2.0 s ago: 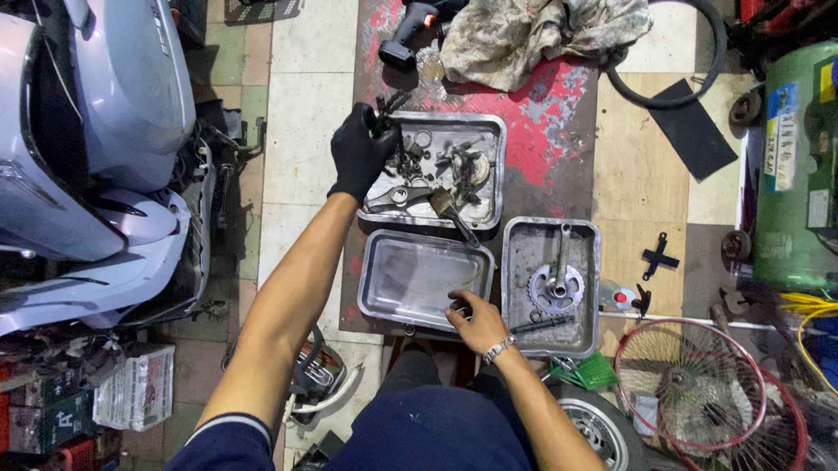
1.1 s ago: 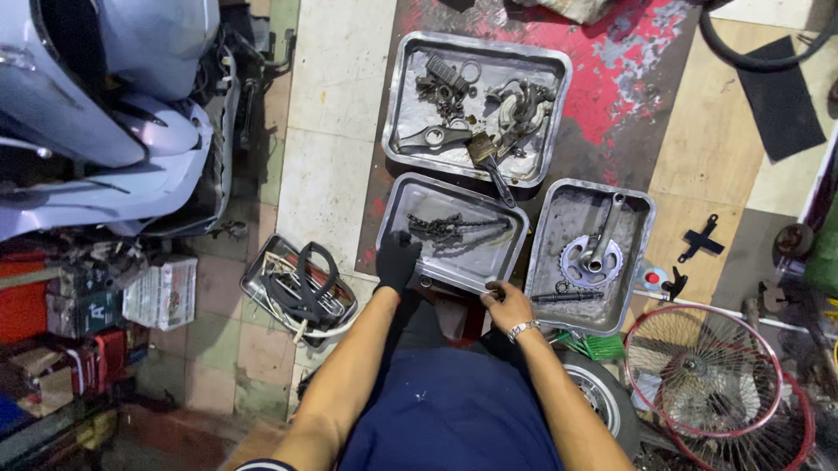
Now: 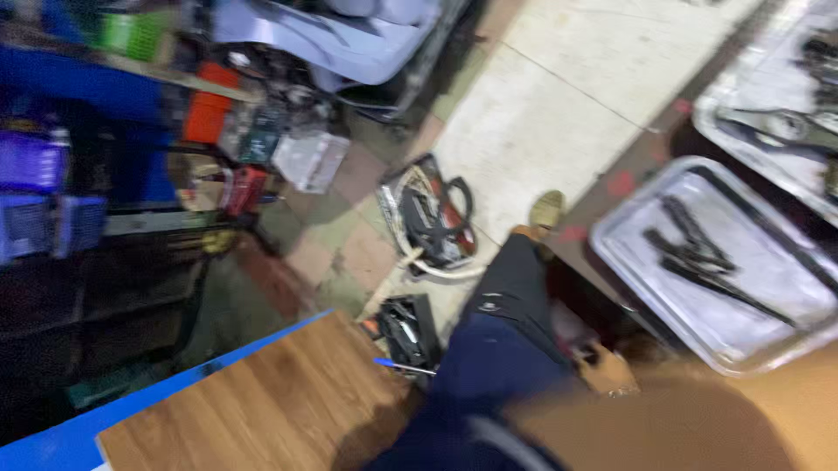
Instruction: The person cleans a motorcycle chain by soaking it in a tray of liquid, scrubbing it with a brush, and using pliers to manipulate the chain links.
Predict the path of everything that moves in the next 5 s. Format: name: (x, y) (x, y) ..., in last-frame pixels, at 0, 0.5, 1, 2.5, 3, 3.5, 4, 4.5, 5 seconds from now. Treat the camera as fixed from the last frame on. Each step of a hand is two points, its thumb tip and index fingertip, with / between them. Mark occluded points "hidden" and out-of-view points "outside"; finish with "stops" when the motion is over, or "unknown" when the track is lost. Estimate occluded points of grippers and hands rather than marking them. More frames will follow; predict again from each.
black metal chain: (704, 262) (704, 262) (616, 344) (564, 301) (602, 308) (610, 303) (592, 274) (602, 288) (608, 286)
shallow steel tray: (727, 266) (727, 266) (727, 266) (727, 266) (727, 266) (727, 266) (727, 266) (727, 266) (609, 279)
left hand: (636, 307)/(657, 297) (660, 379)/(670, 375) (576, 267)/(603, 253) (572, 226)/(578, 216) (594, 269)/(609, 251) (599, 266)/(628, 257) (627, 207)/(630, 208) (636, 340)/(668, 323) (537, 251)/(545, 230)
right hand: (569, 320)/(580, 309) (521, 315)/(530, 308) (517, 313)/(534, 303) (522, 314)/(543, 301) (527, 311)/(551, 300) stops

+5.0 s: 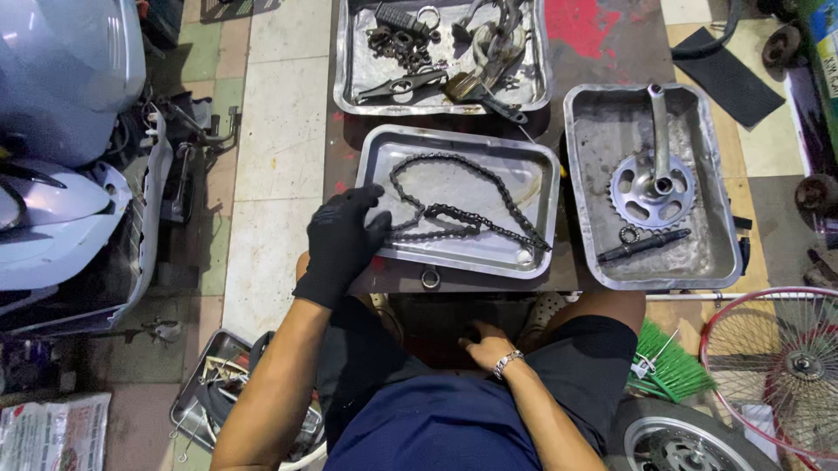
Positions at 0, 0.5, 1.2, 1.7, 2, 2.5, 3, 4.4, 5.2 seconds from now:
black metal chain: (461, 207) (458, 208) (443, 186) (410, 194) (410, 201) (391, 194) (391, 198) (449, 203) (445, 187)
left hand: (390, 217)/(382, 193) (404, 231)/(404, 203) (329, 147)/(326, 125) (262, 128)/(260, 115) (263, 119)/(268, 104) (242, 113)/(249, 110) (251, 109)/(254, 92) (420, 139)/(428, 110) (393, 146)/(391, 139)
right hand: (462, 341)/(472, 324) (461, 340)/(475, 322) (462, 339)/(476, 320) (477, 326)/(479, 317) (513, 277)/(533, 245) (510, 278)/(518, 272) (513, 264)/(521, 259) (513, 202)/(516, 190) (471, 256)/(478, 243)

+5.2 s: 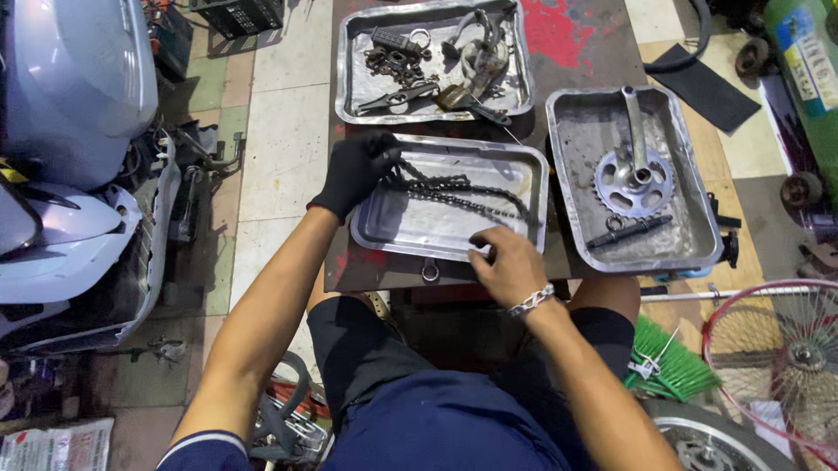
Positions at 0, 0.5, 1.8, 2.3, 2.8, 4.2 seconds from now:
black metal chain: (445, 191) (505, 181) (452, 200) stops
clear plastic bottle: hidden hidden outside (582, 375) (494, 375) (527, 325)
red bottle cap: hidden (770, 229) outside (606, 333) (466, 379) hidden
left hand: (396, 153)/(395, 147) (496, 178)/(497, 164) (794, 376)/(803, 301) (628, 371)/(616, 313) (464, 384)/(466, 346) (423, 235)/(420, 240)
right hand: (471, 252)/(477, 239) (555, 279)/(568, 281) (830, 323)/outside (583, 444)/(614, 290) (502, 417)/(475, 326) (508, 362)/(545, 289)

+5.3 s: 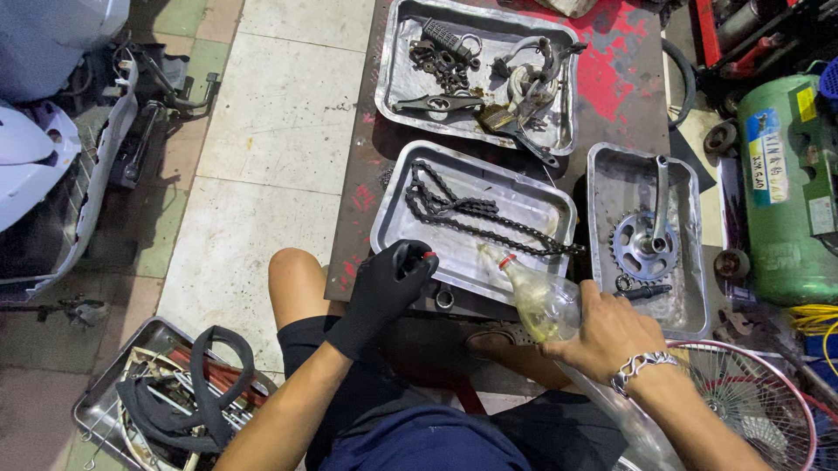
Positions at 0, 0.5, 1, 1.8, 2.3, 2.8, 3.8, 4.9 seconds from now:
clear plastic bottle: (566, 327) (569, 326) (577, 319) (529, 341) (515, 341) (524, 347) outside (583, 317)
red bottle cap: (428, 255) (429, 258) (434, 260) (473, 285) hidden hidden outside (593, 322)
left hand: (433, 261)/(427, 256) (433, 264)/(428, 257) (435, 266)/(431, 258) (479, 282)/(471, 277) (486, 292)/(497, 279) (494, 299)/(490, 288) outside (569, 388)/(560, 365)
right hand: (547, 349)/(590, 305) (548, 349)/(592, 301) (556, 347)/(595, 288) (516, 376)/(553, 299) (499, 374)/(540, 302) (508, 380)/(552, 309) outside (571, 322)/(605, 311)

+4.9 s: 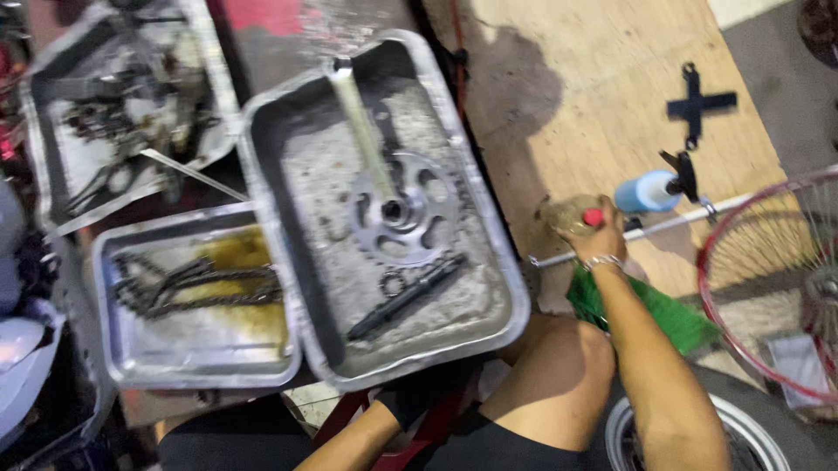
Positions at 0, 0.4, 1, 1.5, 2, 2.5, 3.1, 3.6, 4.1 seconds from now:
shallow steel tray: (194, 297) (194, 297) (194, 297) (194, 297) (264, 279) (237, 298) (246, 291) (222, 298) (222, 298)
black-handled paintbrush: (190, 149) (190, 149) (189, 153) (228, 278) (239, 302) (261, 335) (262, 344) (252, 363) (268, 380)
left hand: (483, 370)/(479, 339) (439, 434)/(435, 405) outside/(272, 439) (174, 422)/(165, 392) (170, 327)/(167, 318) (164, 362)/(164, 340) (179, 362)/(186, 347) (245, 392)/(213, 375) (229, 388)/(161, 386)
right hand: (557, 233)/(603, 196) (635, 231)/(673, 211) (188, 161)/(208, 149) (215, 288)/(227, 269) (220, 314)/(234, 290) (247, 348)/(259, 328) (252, 363)/(270, 340) (246, 392)/(257, 367) (254, 394)/(263, 372)

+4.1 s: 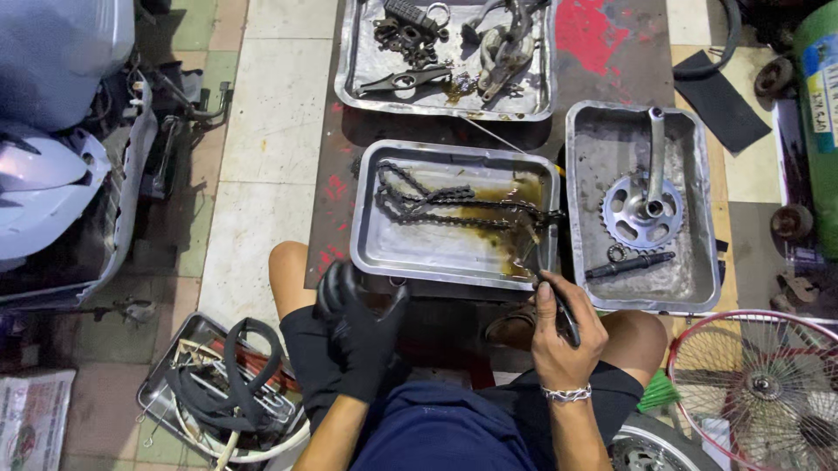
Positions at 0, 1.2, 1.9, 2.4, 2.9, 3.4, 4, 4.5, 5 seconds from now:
black metal chain: (452, 205) (470, 220) (478, 215) (480, 213) (486, 209) (481, 205) (488, 205) (482, 210) (468, 207)
black-handled paintbrush: (543, 280) (542, 229) (536, 219) (586, 231) (593, 233) (577, 239) (565, 209) (548, 202) (570, 225)
left hand: (404, 290)/(345, 264) (470, 207)/(469, 201) (473, 191)/(473, 188) (509, 213)/(513, 204) (506, 195)/(510, 190) (507, 189)/(520, 181) (504, 180)/(509, 169) (506, 178)/(516, 167) (486, 209)/(488, 209)
right hand: (543, 284)/(547, 272) (545, 216)/(550, 212) (534, 211)/(544, 214) (594, 221)/(601, 222) (600, 225)/(606, 225) (583, 231)/(591, 229) (564, 204)/(572, 205) (550, 200)/(558, 201) (568, 214)/(573, 211)

